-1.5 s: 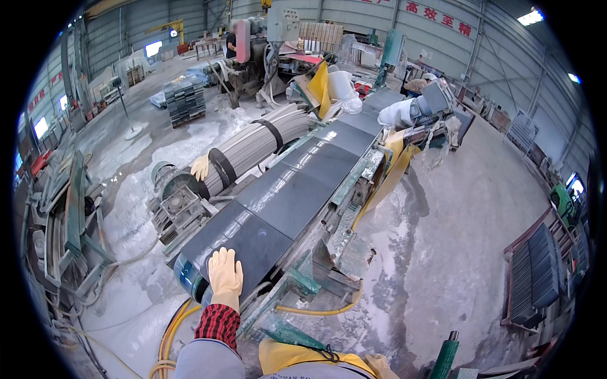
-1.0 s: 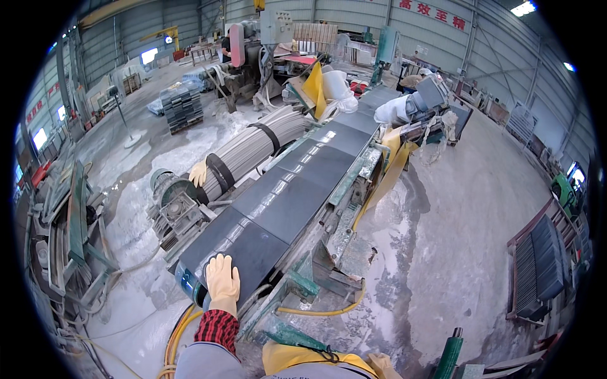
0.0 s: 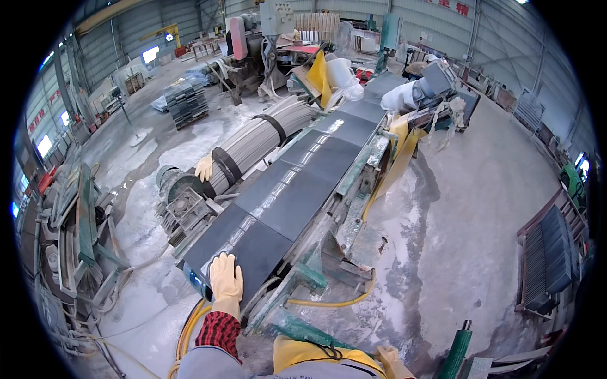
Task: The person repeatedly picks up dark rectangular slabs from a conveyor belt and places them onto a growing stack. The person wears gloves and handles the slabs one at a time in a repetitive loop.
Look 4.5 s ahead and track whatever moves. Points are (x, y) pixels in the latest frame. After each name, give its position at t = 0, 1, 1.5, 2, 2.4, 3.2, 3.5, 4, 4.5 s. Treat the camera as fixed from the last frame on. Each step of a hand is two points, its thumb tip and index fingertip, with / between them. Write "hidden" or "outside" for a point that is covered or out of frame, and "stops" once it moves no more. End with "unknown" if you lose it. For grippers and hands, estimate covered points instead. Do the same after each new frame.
dark rectangular stone slab: (239, 249) (230, 250) (262, 283) outside hidden hidden hidden hidden hidden
left hand: (238, 268)/(232, 256) (203, 254)/(216, 252) (204, 298)/(222, 274) outside outside outside outside outside (438, 327)/(434, 321)
right hand: (378, 346)/(376, 348) (377, 351)/(378, 350) (373, 347)/(373, 341) outside outside outside outside outside outside

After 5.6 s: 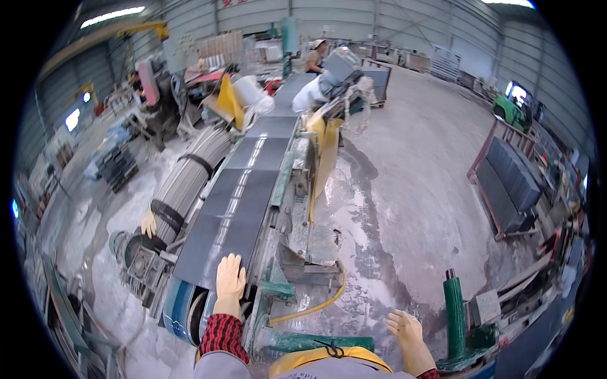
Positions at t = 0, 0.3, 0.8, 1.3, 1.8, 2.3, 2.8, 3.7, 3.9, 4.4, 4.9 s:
left hand: (243, 269)/(239, 257) (256, 244)/(251, 232) (258, 237)/(253, 227) (239, 295)/(231, 281) (221, 290)/(212, 279) (221, 293)/(211, 283) (219, 297)/(210, 287) (217, 303)/(209, 293) (216, 304)/(209, 294) (215, 307)/(208, 298) (214, 311)/(207, 301)
right hand: (403, 312)/(396, 312) (394, 309)/(388, 311) (384, 313)/(378, 315) (374, 320)/(368, 321) (372, 326)/(370, 327) stops

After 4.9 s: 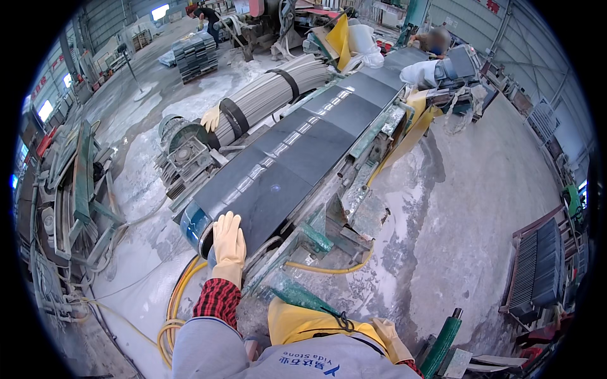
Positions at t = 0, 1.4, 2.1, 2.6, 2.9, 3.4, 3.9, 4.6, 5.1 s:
dark rectangular stone slab: (242, 199) (242, 199) (242, 199) (241, 197) (240, 190) (275, 229) outside outside outside
left hand: (240, 230)/(238, 217) (226, 185)/(220, 173) (203, 236)/(205, 237) (189, 203)/(203, 201) (209, 205)/(220, 198) (207, 240)/(226, 219) (411, 373)/(418, 358) outside outside
right hand: (372, 320)/(371, 319) (373, 326)/(371, 325) (370, 322)/(366, 322) (372, 319)/(368, 318) (366, 321)/(363, 319) (364, 318)/(360, 310) outside outside outside

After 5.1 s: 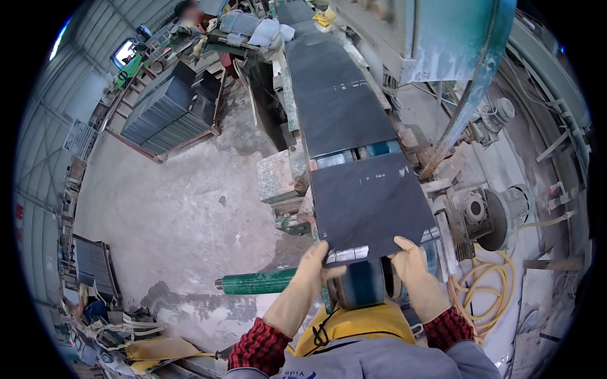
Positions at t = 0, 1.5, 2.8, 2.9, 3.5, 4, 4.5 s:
dark rectangular stone slab: (372, 206) (363, 183) (333, 193) stops
left hand: (328, 245)/(335, 241) (330, 226)/(338, 223) outside outside outside outside outside
right hand: (396, 239)/(394, 231) (393, 213)/(384, 223) (308, 297)/(311, 311) (304, 300)/(308, 314) (257, 364)/(265, 364) (264, 364)/(273, 363) (282, 373)/(292, 368)

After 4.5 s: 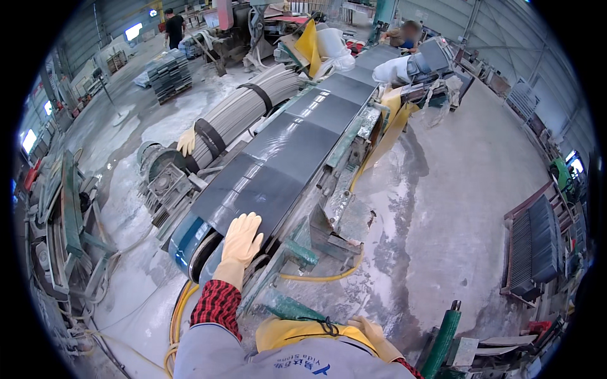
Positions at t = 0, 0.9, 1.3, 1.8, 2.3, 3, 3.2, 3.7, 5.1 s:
left hand: (260, 236)/(258, 219) (233, 230)/(227, 217) (233, 232)/(231, 217) (235, 233)/(233, 218) (229, 234)/(227, 222) (225, 240)/(222, 227) (223, 242)/(221, 229) (224, 244)/(222, 233) (219, 252)/(218, 240)

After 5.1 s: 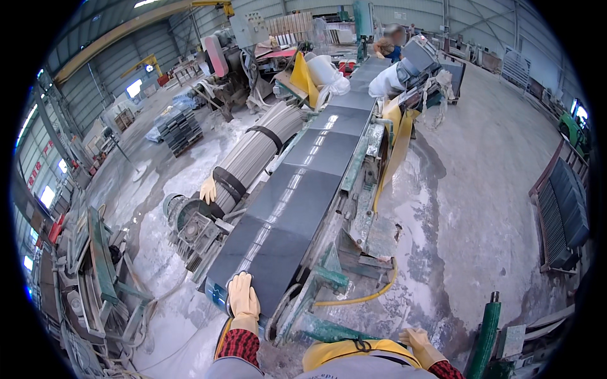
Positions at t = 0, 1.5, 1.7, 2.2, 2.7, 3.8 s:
dark rectangular stone slab: (256, 261) (256, 261) (256, 261) (250, 275) (244, 264) (494, 378)
left hand: (252, 288)/(249, 276) (245, 297)/(245, 286) (243, 297)/(244, 287) (230, 300)/(220, 298) (213, 274)/(223, 271) (459, 351)/(459, 347)
right hand: (406, 328)/(402, 330) (406, 329)/(401, 330) (406, 328)/(402, 330) (404, 327)/(401, 329) (407, 329)/(404, 332) outside

